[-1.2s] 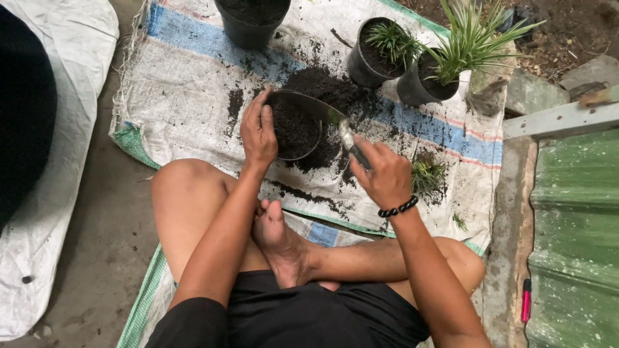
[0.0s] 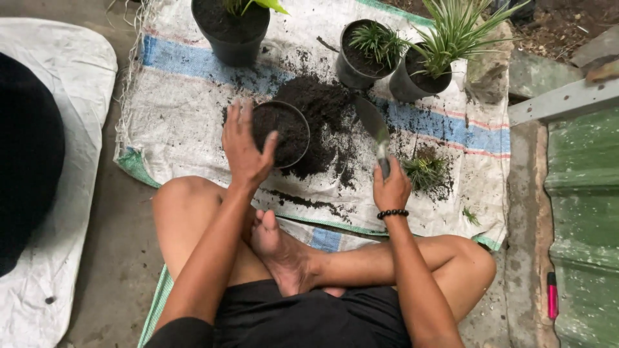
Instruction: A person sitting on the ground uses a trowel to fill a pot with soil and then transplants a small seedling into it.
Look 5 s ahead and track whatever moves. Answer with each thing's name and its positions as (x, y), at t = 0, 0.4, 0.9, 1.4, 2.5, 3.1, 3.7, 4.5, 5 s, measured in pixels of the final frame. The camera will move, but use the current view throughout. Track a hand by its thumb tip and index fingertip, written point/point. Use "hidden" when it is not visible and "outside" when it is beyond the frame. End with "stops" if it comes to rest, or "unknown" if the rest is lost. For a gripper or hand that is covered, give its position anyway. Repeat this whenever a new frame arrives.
metal garden trowel with dark handle: (380, 138) (359, 111) (331, 160) (353, 146) (312, 130) (398, 138) (398, 160) (395, 163) (362, 184)
left hand: (275, 131)/(248, 99) (248, 129)/(249, 116) (240, 128)/(243, 114) (248, 114)/(254, 100) (260, 119)/(269, 103) (302, 126)/(286, 98) (323, 148)/(316, 114) (274, 121)/(256, 93) (247, 122)/(245, 105)
right hand: (376, 166)/(384, 156) (359, 136)/(365, 126) (347, 171)/(347, 168) (382, 158)/(380, 152) (332, 110)/(339, 123) (446, 136)/(441, 152) (423, 172)/(417, 172) (406, 182)/(401, 181) (355, 205)/(361, 202)

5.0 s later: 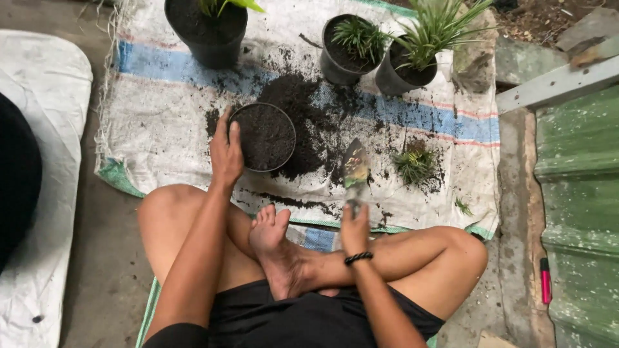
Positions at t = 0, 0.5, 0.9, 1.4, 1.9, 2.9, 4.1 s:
metal garden trowel with dark handle: (355, 181) (314, 181) (313, 178) (312, 175) (310, 152) (281, 148) (379, 149)
left hand: (232, 125)/(229, 107) (234, 125)/(232, 110) (233, 126)/(231, 111) (234, 126)/(231, 111) (232, 125)/(230, 110) (216, 127)/(229, 106) (293, 130)/(273, 98)
right hand: (349, 202)/(355, 199) (294, 199)/(306, 198) (298, 198)/(307, 196) (300, 198)/(310, 196) (313, 162)/(313, 159) (298, 179)/(297, 165) (383, 165)/(379, 162)

